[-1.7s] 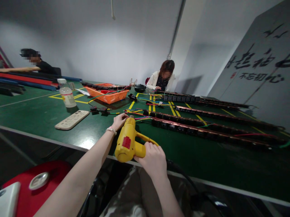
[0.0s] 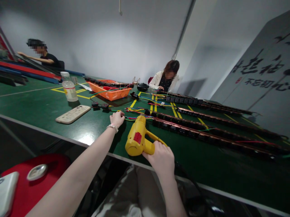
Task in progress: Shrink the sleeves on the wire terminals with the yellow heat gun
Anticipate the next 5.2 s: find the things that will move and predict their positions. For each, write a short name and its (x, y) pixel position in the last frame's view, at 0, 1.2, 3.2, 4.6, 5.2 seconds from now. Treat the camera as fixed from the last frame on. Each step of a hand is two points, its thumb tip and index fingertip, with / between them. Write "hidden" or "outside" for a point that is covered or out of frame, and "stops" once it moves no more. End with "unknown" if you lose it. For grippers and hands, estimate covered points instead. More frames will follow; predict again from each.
yellow heat gun: (138, 137) (134, 135) (126, 135) (126, 135) (122, 135)
left hand: (123, 117)/(125, 115) (127, 111)/(126, 110) (126, 112)/(126, 114) (125, 110)/(125, 113) (125, 110)/(124, 110)
right hand: (144, 150)/(154, 149) (139, 147)/(149, 146) (132, 147)/(142, 145) (132, 148)/(141, 145) (128, 145)/(138, 144)

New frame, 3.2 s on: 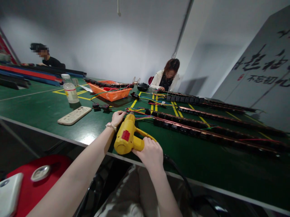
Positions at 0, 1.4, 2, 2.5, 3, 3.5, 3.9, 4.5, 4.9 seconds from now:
yellow heat gun: (127, 136) (127, 136) (123, 135) (139, 136) (145, 136) (139, 135) (121, 137) (129, 136) (143, 136)
left hand: (126, 112)/(126, 114) (125, 110)/(126, 113) (125, 110)/(124, 110) (126, 112)/(126, 113) (126, 113)/(127, 114) (124, 111)/(126, 115) (123, 109)/(123, 108) (127, 112)/(127, 114) (126, 112)/(126, 114)
right hand: (133, 147)/(143, 145) (133, 148)/(142, 145) (129, 146)/(139, 144) (145, 147)/(155, 146) (153, 147)/(160, 146) (146, 149)/(153, 147) (129, 149)/(137, 146) (136, 149)/(144, 145) (150, 148)/(158, 146)

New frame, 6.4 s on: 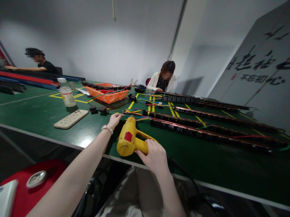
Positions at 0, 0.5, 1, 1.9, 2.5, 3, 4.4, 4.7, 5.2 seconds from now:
yellow heat gun: (129, 137) (143, 137) (135, 136) (127, 138) (144, 138) (150, 145) (173, 138) (172, 138) (167, 143)
small black connector with yellow-green wire: (103, 112) (103, 112) (103, 112) (103, 112) (103, 112) (103, 112) (107, 113) (113, 118) (127, 120)
left hand: (124, 114)/(124, 117) (123, 114)/(124, 115) (122, 116)/(124, 119) (121, 112)/(122, 115) (121, 112)/(123, 117) (122, 115)/(124, 117) (111, 114)/(108, 113) (117, 118)/(115, 118) (131, 121)/(131, 116)
right hand: (137, 150)/(144, 146) (150, 150)/(158, 146) (141, 149)/(149, 147) (134, 149)/(143, 147) (150, 149)/(159, 150) (157, 156)/(166, 156) (178, 150)/(187, 154) (176, 149)/(186, 152) (182, 150)/(182, 154)

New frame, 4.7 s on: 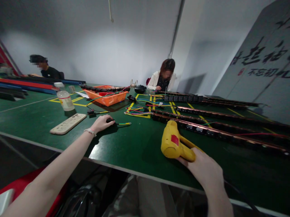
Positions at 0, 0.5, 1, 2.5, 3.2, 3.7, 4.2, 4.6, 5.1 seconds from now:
yellow heat gun: (174, 142) (168, 148) (150, 154) (157, 153) (133, 153) (147, 153) (155, 152) (142, 154) (129, 154)
small black connector with yellow-green wire: (111, 121) (126, 122) (127, 123) (125, 123) stops
left hand: (115, 121)/(113, 121) (129, 123)/(130, 119) (130, 126)/(132, 119) (127, 126)/(129, 120) (125, 125)/(128, 120) (125, 126)/(127, 120) (126, 126)/(128, 120) (126, 126)/(129, 120) (124, 126)/(128, 117)
right hand: (178, 154)/(189, 157) (184, 155)/(185, 160) (161, 157)/(158, 149) (177, 160)/(176, 160) (152, 157)/(152, 157) (168, 159)/(166, 157) (179, 162)/(176, 159) (165, 161)/(161, 159) (152, 158)/(149, 157)

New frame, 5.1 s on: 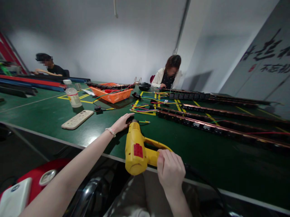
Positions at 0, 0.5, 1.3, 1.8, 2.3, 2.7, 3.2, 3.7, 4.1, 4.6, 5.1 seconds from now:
yellow heat gun: (138, 149) (153, 150) (163, 149) (147, 147) (141, 148) (155, 146) (164, 145) (149, 146) (139, 147) (153, 146) (157, 145)
right hand: (161, 154)/(157, 153) (179, 157)/(174, 154) (153, 165)/(168, 144) (134, 162)/(150, 143) (130, 167)/(144, 143) (145, 164)/(159, 143) (156, 163)/(173, 145) (139, 165)/(157, 146) (127, 169)/(146, 147) (144, 165)/(160, 146) (147, 160)/(165, 145)

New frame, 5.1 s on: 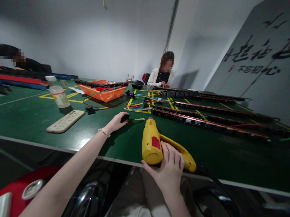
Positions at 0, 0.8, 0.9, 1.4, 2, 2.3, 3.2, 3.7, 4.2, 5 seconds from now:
yellow heat gun: (155, 143) (138, 147) (139, 147) (151, 144) (143, 146) (135, 149) (153, 144) (151, 145) (136, 148) (148, 145)
right hand: (145, 158)/(162, 143) (127, 168)/(146, 146) (130, 169)/(148, 146) (144, 163)/(159, 143) (132, 164)/(151, 145) (124, 171)/(143, 147) (146, 162)/(162, 143) (142, 162)/(160, 145) (125, 169)/(144, 146) (140, 165)/(155, 144)

